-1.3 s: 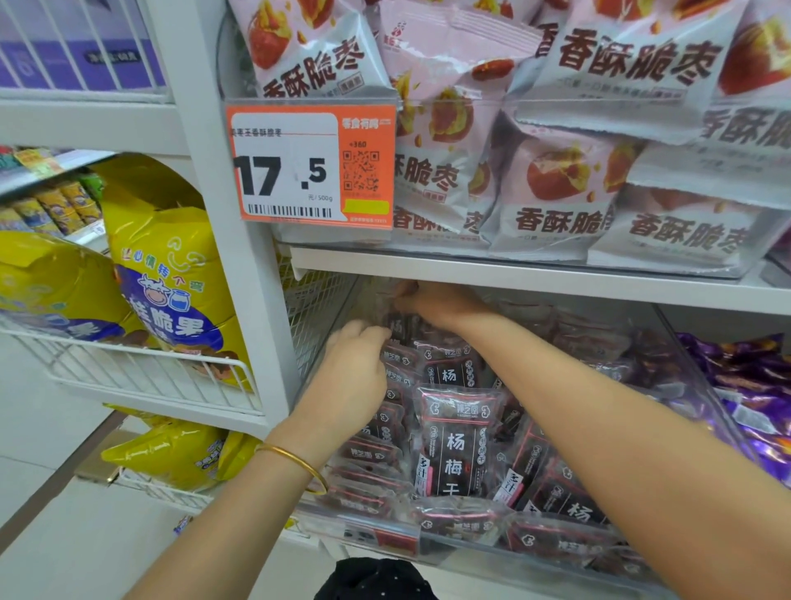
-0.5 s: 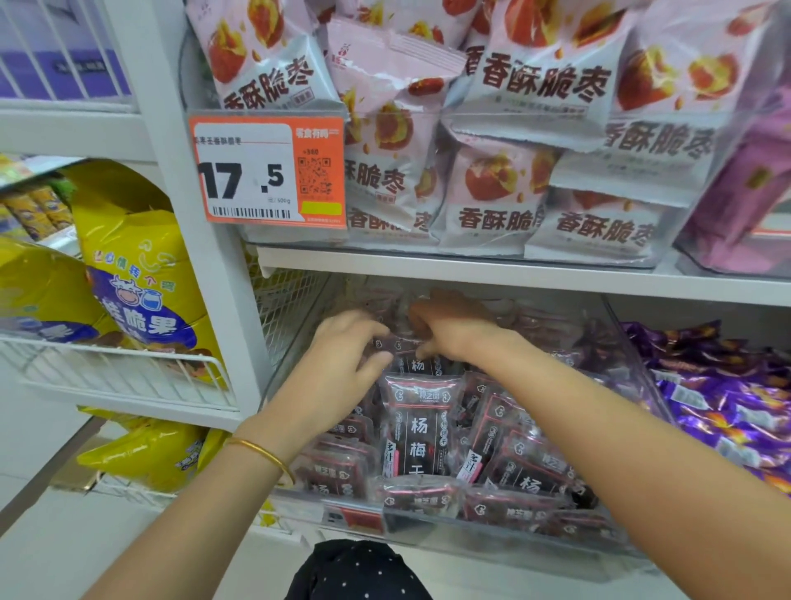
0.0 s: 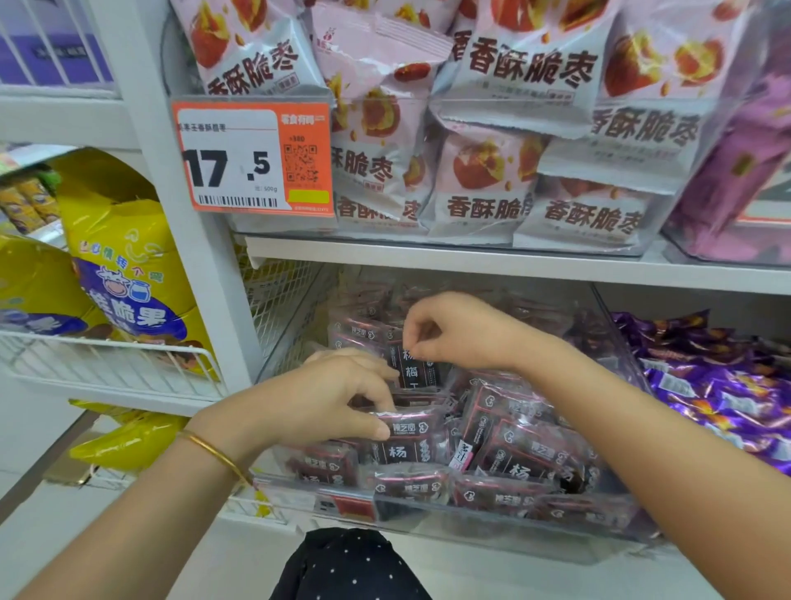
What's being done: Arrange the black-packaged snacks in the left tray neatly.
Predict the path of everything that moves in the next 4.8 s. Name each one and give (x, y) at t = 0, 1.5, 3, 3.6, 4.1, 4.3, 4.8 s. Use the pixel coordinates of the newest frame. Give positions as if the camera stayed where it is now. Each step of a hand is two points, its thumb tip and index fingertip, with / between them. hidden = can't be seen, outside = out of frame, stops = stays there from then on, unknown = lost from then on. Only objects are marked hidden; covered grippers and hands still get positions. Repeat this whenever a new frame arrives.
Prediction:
black dried bayberry packet: (405, 439) (385, 443) (395, 441) (382, 442) stops
black dried bayberry packet: hidden hidden (451, 439) (444, 448) (446, 446) (444, 444) (438, 405)
black dried bayberry packet: (418, 367) (398, 394) (410, 397) (388, 402) (385, 398) (383, 393) (372, 392)
left hand: (397, 429)/(399, 417) (374, 439)/(382, 436) (390, 434)/(404, 425) (372, 441)/(380, 440) (371, 436)/(381, 434) (365, 434)/(379, 426) (356, 428)/(371, 416)
right hand: (412, 347)/(408, 347) (404, 399)/(399, 389) (444, 377)/(431, 381) (414, 451)/(409, 412) (434, 452)/(428, 412) (432, 432)/(433, 412) (431, 387)/(439, 384)

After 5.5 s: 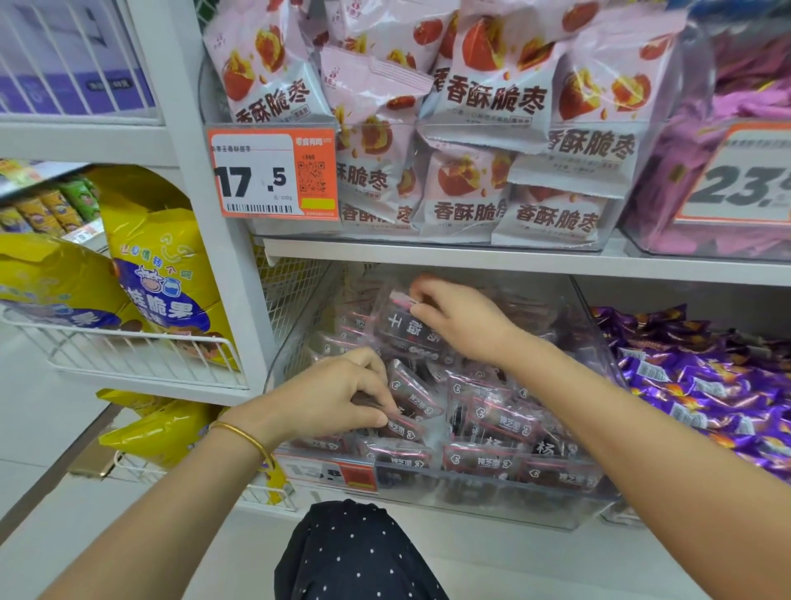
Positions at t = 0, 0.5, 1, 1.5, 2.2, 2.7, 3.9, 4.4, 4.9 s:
black dried bayberry packet: (391, 427) (400, 429) (425, 428) (392, 418) stops
black dried bayberry packet: (414, 332) (421, 372) (450, 362) (407, 375) (414, 390) hidden hidden hidden hidden
left hand: (392, 421)/(404, 414) (393, 410)/(390, 389) (446, 410)/(471, 389) (385, 346)/(388, 357) (403, 411)/(400, 409) (415, 368)/(426, 321) (454, 367)/(452, 368) (486, 342)/(488, 310) (498, 350)/(497, 325)
right hand: (408, 302)/(407, 296) (380, 347)/(381, 338) (425, 338)/(423, 300) (404, 348)/(387, 323) (403, 376)/(405, 346) (451, 366)/(469, 362) (486, 342)/(461, 331) (533, 335)/(506, 321) (543, 356)/(527, 345)

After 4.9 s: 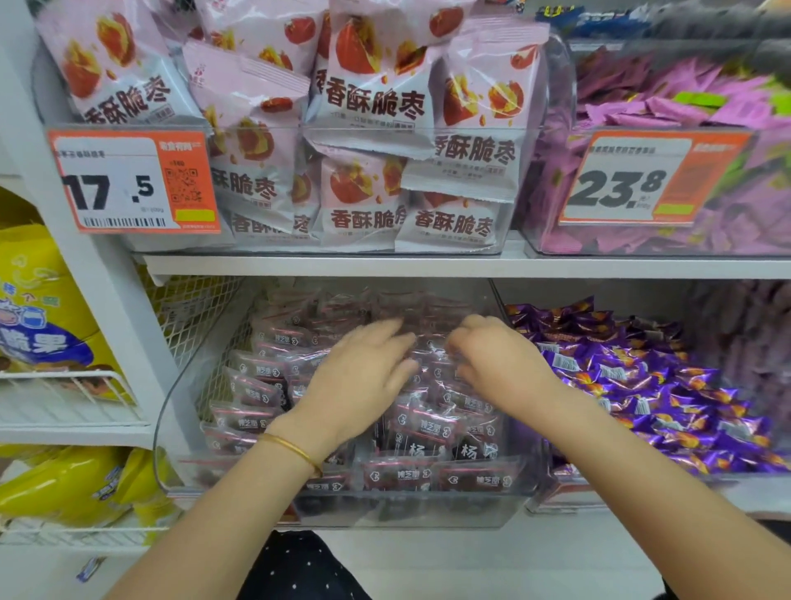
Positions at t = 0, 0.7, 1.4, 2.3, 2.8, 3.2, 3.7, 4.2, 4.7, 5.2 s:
left hand: (417, 357)/(418, 330) (382, 403)/(388, 409) (411, 414)/(406, 386) (286, 340)/(299, 318) (254, 349)/(278, 323) (278, 343)/(291, 334) (259, 353)/(265, 351) (286, 369)/(284, 332) (316, 412)/(310, 357) (333, 410)/(337, 408)
right hand: (464, 358)/(450, 348) (482, 387)/(467, 387) (459, 425)/(482, 413) (333, 351)/(346, 347) (344, 339)/(362, 334) (312, 334)/(319, 335) (324, 357)/(337, 355) (305, 408)/(307, 388) (446, 438)/(436, 397) (405, 398)/(396, 401)

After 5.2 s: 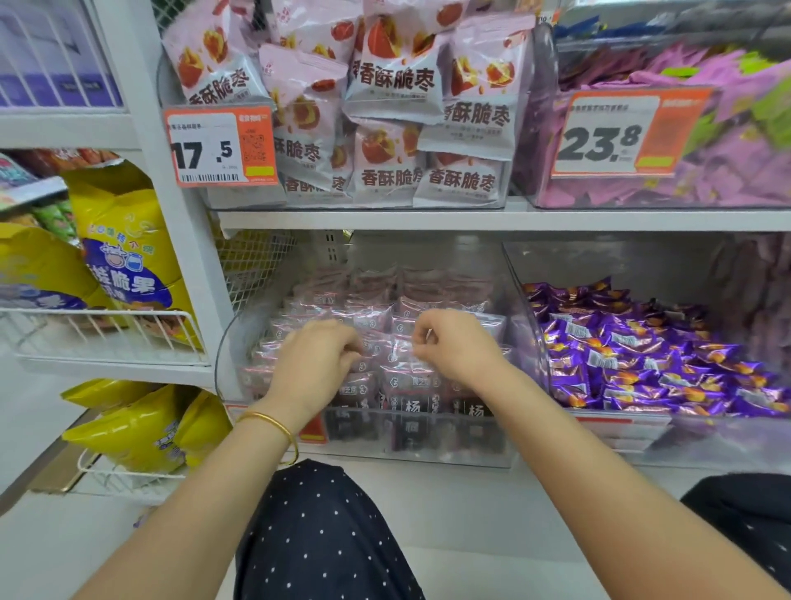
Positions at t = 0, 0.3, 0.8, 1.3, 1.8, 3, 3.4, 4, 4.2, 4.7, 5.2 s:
clear bin of black snack packets: (383, 359) (383, 359) (383, 359) (383, 359) (383, 359) (383, 359) (383, 359) (383, 359) (382, 358) (390, 337) (392, 350)
left hand: (359, 352)/(363, 351) (370, 345)/(373, 349) (422, 382)/(424, 334) (429, 368)/(427, 326) (467, 358)/(467, 347) (431, 326)/(431, 324) (431, 371)/(424, 336) (375, 423)/(381, 411) (372, 410)/(378, 403) (384, 360)/(390, 353) (387, 382)/(394, 375)
right hand: (422, 345)/(414, 347) (427, 339)/(419, 340) (466, 351)/(465, 352) (466, 351)/(488, 359) (502, 354)/(505, 350) (504, 325)/(495, 331) (470, 383)/(472, 367) (445, 431)/(459, 421) (441, 408)/(452, 409) (442, 359)/(451, 361) (442, 379)/(453, 382)

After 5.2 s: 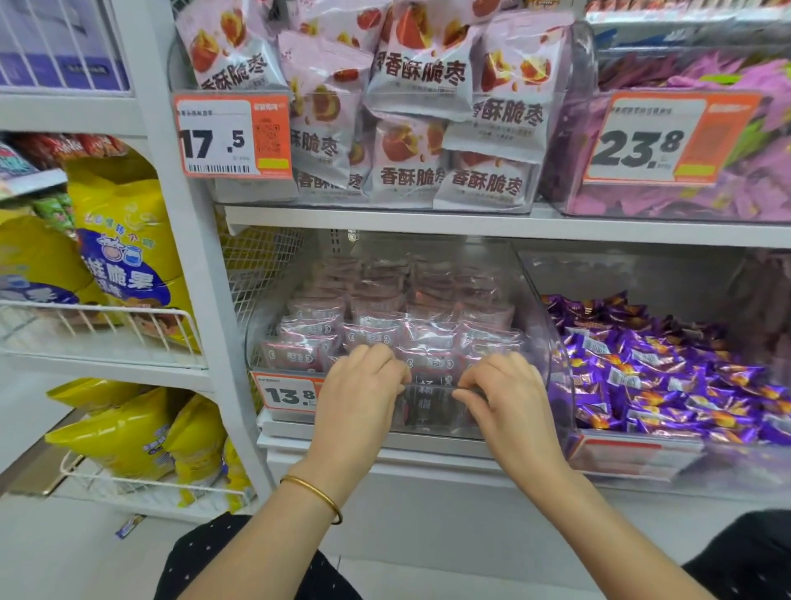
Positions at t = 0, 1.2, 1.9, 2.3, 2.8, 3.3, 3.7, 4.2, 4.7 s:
clear bin of black snack packets: (402, 359) (394, 344) stops
clear bin of purple candies: (674, 377) (674, 377) (674, 377) (674, 377) (676, 381) (671, 377) (675, 377) (680, 377) (664, 361)
left hand: (395, 392)/(404, 386) (386, 314)/(380, 290) (421, 298)/(413, 275) (630, 417)/(605, 382) (625, 394)/(591, 410) (605, 411)/(574, 395) (610, 404)/(578, 395) (684, 447)/(646, 407) (647, 392)/(619, 367)
right hand: (455, 392)/(467, 396) (402, 340)/(412, 316) (443, 338)/(441, 309) (731, 422)/(732, 425) (707, 388)/(679, 372) (676, 395)/(650, 376) (678, 396)/(653, 375) (758, 452)/(763, 452) (733, 405)/(748, 404)

